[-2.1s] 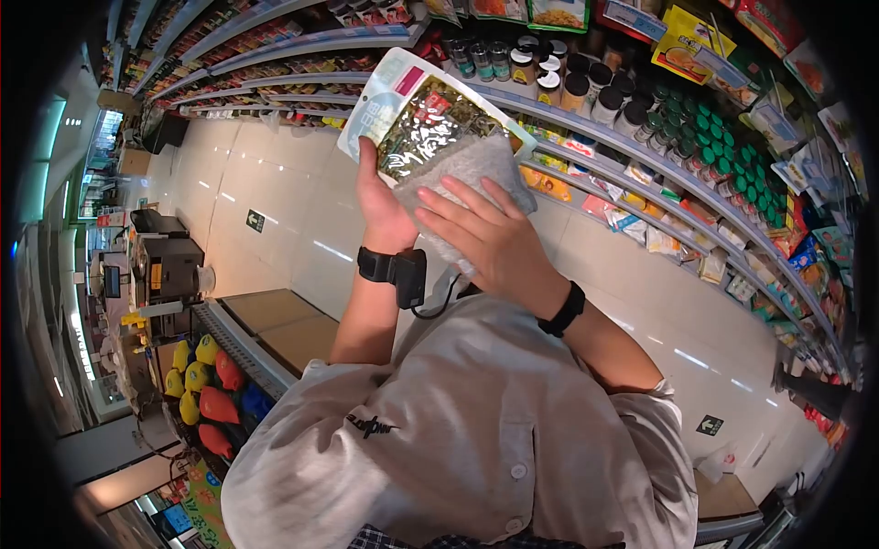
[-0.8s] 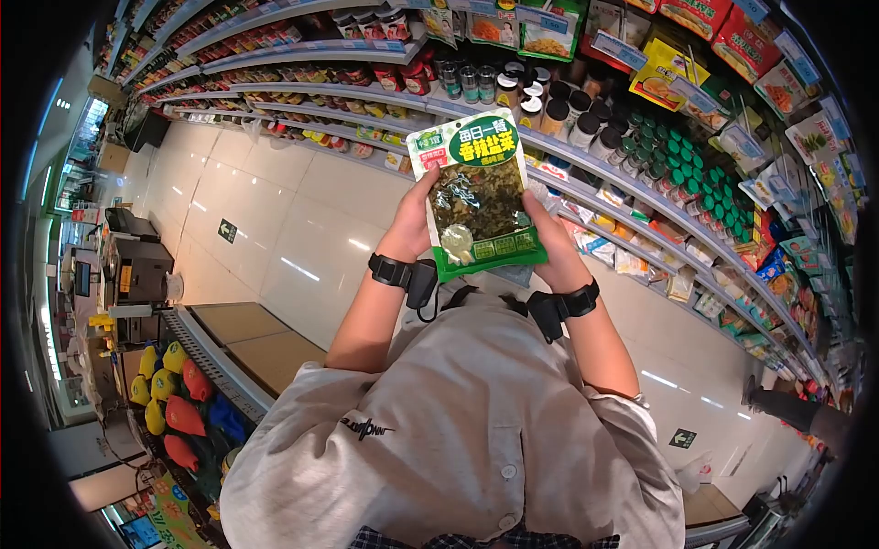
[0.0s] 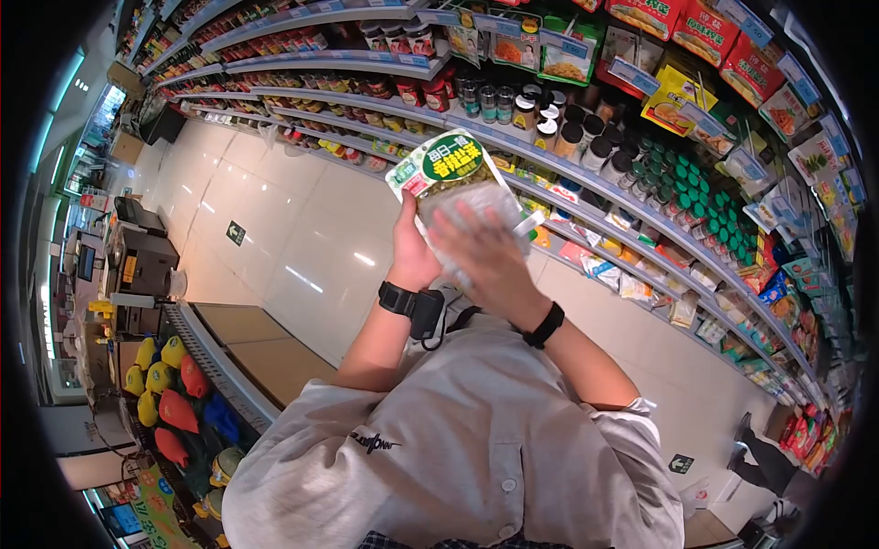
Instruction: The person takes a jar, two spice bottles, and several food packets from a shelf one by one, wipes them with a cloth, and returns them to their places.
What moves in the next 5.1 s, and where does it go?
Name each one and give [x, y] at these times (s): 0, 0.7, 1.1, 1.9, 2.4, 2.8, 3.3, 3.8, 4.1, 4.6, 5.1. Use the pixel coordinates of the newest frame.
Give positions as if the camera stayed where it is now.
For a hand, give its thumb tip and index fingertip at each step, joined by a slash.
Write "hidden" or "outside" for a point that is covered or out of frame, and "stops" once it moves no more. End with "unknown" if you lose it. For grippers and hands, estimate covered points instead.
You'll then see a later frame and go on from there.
gray cleaning cloth: [474, 226] [544, 167] [528, 97] hidden hidden hidden outside outside outside outside [418, 1]
large green packet of dark pickled greens: [461, 195] [495, 183] [486, 114] outside hidden outside outside stops
left hand: [409, 190]/[454, 182] [452, 156]/[500, 150] [448, 78]/[476, 83] unknown
right hand: [456, 269]/[441, 225] [526, 206]/[527, 147] [528, 150]/[495, 89] unknown

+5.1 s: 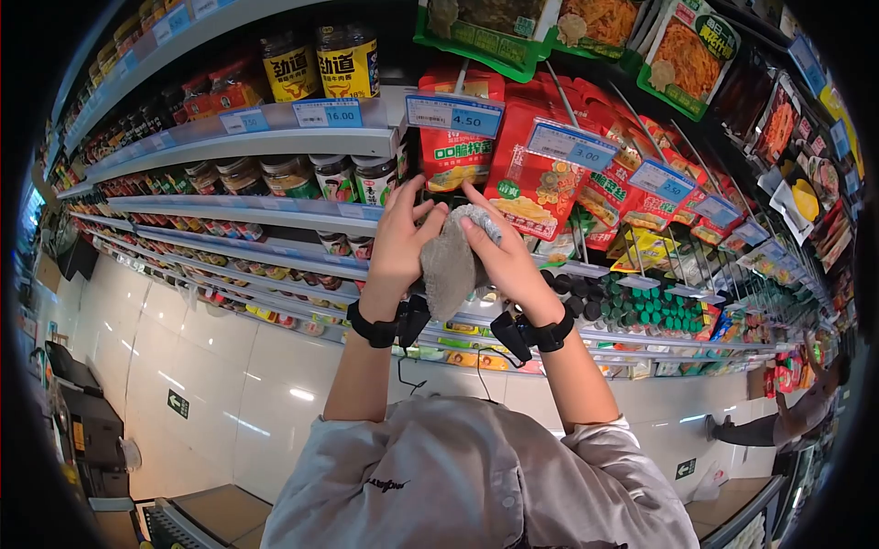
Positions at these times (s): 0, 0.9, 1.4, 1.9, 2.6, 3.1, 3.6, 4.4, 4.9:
gray cleaning cloth: [452, 258] [474, 251] [515, 333] [567, 332] [607, 396] [638, 440] [658, 416] [598, 439] [540, 437]
red packet of pickled mustard tuber: [457, 151] [447, 170] [442, 310] [522, 365] [576, 369] [630, 409] [596, 422] [539, 422] [506, 414]
left hand: [442, 206]/[424, 180] [406, 207]/[405, 195] [435, 299]/[438, 293] [524, 348]/[529, 334] [565, 355]/[577, 346] [633, 405]/[620, 371] [604, 422]/[602, 402] [508, 419]/[553, 402] [477, 416]/[506, 389]
right hand: [464, 224]/[457, 207] [507, 231]/[496, 219] [539, 311]/[533, 309] [552, 370]/[545, 335] [584, 434]/[589, 407] [640, 424]/[637, 399] [654, 429]/[656, 404] [589, 462]/[591, 449] [523, 473]/[517, 452]

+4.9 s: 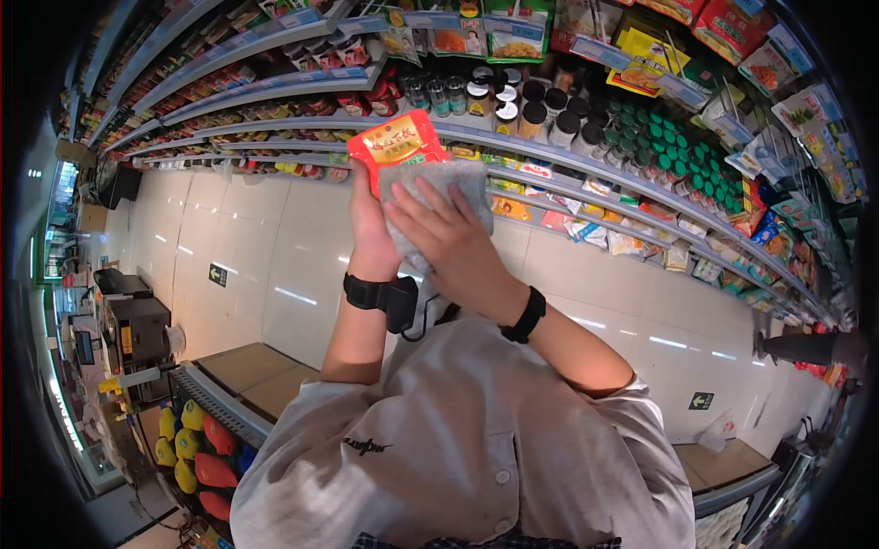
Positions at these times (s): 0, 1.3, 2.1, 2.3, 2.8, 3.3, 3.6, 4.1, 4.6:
gray cleaning cloth: [437, 203] outside outside outside [348, 7] [398, 67] [398, 63] [395, 73] [419, 70]
red packet of pickled mustard tuber: [408, 176] outside outside outside outside outside outside outside hidden
green and white packet of yellow pickled vegetable hearts: [446, 43] [446, 43] [446, 43] [446, 43] [446, 43] [446, 43] [446, 43] [420, 99] [439, 138]
left hand: [353, 159]/[403, 142] [303, 3]/outside outside outside [303, 3]/outside [371, 51]/[365, 37] [385, 47]/[379, 33] [356, 50]/[371, 54] [383, 87]/[409, 90]
right hand: [420, 258]/[391, 207] outside outside outside outside [408, 59]/[411, 48] [405, 53]/[406, 41] [406, 48]/[405, 50] [412, 102]/[397, 61]

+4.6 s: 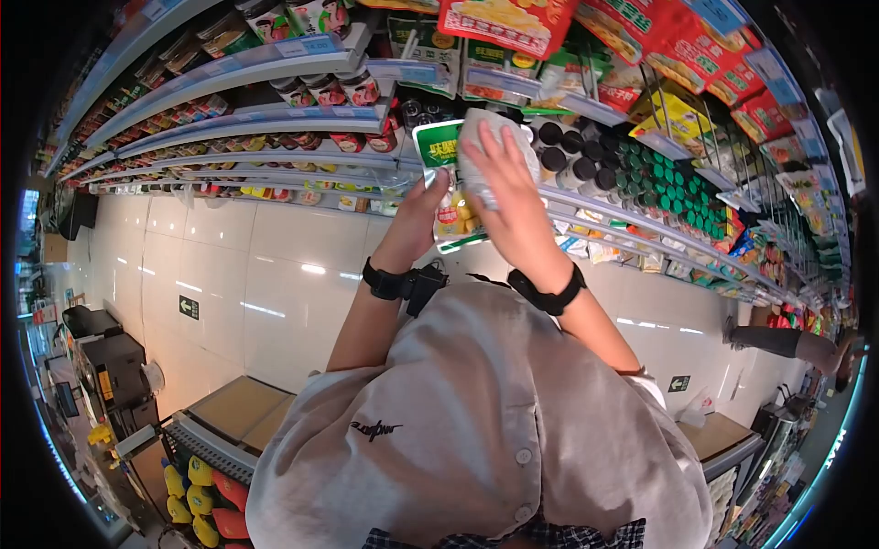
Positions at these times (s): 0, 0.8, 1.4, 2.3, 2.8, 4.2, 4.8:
gray cleaning cloth: [494, 158] [602, 303] [647, 352] [668, 362] [662, 344] [499, 279] [451, 168]
green and white packet of yellow pickled vegetable hearts: [453, 185] [593, 284] [617, 319] [645, 318] [634, 314] [484, 216] [415, 117]
left hand: [437, 166]/[458, 162] [566, 278]/[584, 243] [609, 297]/[617, 289] [633, 295]/[666, 302] [635, 302]/[651, 293] [461, 204]/[467, 196] [388, 105]/[389, 100]
right hand: [481, 196]/[469, 144] [566, 329]/[615, 282] [662, 346]/[649, 329] [640, 379]/[660, 360] [634, 359]/[664, 335] [510, 242]/[498, 223] [454, 156]/[456, 139]

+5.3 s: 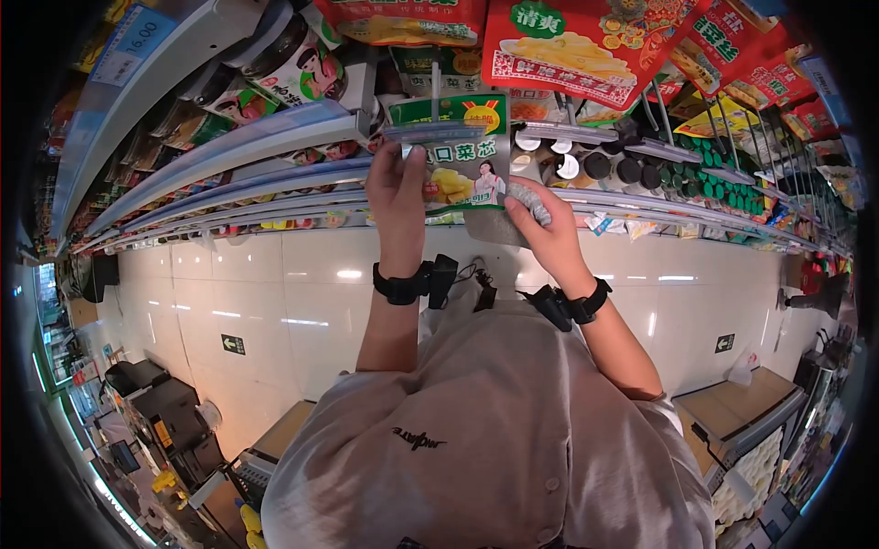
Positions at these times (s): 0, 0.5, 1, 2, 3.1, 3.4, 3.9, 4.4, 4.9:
gray cleaning cloth: [503, 220] [500, 227] [538, 217] [587, 225] [679, 336] [693, 372] [715, 372] [708, 360] [721, 342]
green and white packet of yellow pickled vegetable hearts: [453, 154] [446, 155] [444, 101] stops
green and white packet of orange dried radish: [538, 107] [538, 107] [538, 107] [552, 138] [630, 316] [645, 355] [664, 357] [697, 328] [684, 332]
left hand: [416, 150]/[412, 140] [411, 150]/[411, 140] [404, 178]/[426, 167] [546, 166]/[546, 150] [620, 340]/[624, 300] [639, 351]/[642, 331] [665, 351]/[668, 331] [687, 324]/[678, 294] [681, 329]/[696, 312]
right hand: [508, 204]/[507, 183] [507, 211]/[507, 189] [548, 207]/[542, 188] [595, 215]/[585, 189] [637, 362]/[663, 330] [659, 401]/[681, 373] [679, 401]/[700, 380] [714, 378]/[718, 323] [693, 354]/[725, 334]

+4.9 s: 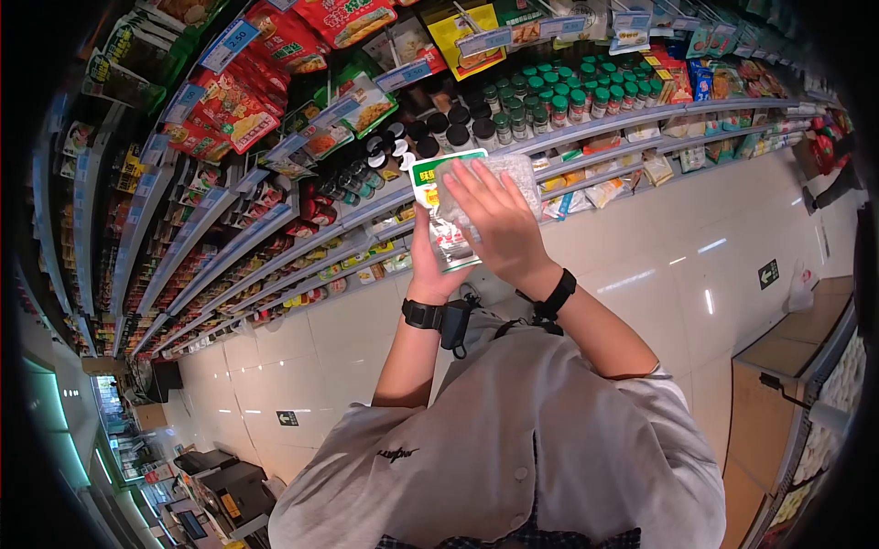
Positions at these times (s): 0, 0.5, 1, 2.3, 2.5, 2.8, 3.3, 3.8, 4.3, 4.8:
gray cleaning cloth: [490, 192] [481, 185] [452, 215] [375, 194] [360, 193] [340, 188] [338, 190] [343, 189] [431, 192] [521, 152]
green and white packet of orange dried radish: [450, 210] [442, 212] [413, 213] [331, 196] [321, 182] [316, 164] [313, 159] [316, 154] [308, 135] [308, 135]
left hand: [414, 204]/[460, 188] [406, 205]/[446, 185] [374, 213]/[412, 187] [322, 201]/[322, 194] [311, 185]/[312, 180] [305, 171]/[308, 164] [304, 165]/[308, 160] [306, 162]/[309, 157] [341, 175]/[349, 172] [439, 136]/[446, 135]
right hand: [468, 224]/[452, 177] [448, 231]/[434, 186] [441, 262]/[414, 222] [374, 177]/[374, 162] [358, 180]/[361, 167] [340, 180]/[339, 164] [337, 183]/[340, 169] [341, 179]/[345, 164] [431, 167]/[434, 172] [521, 152]/[527, 149]

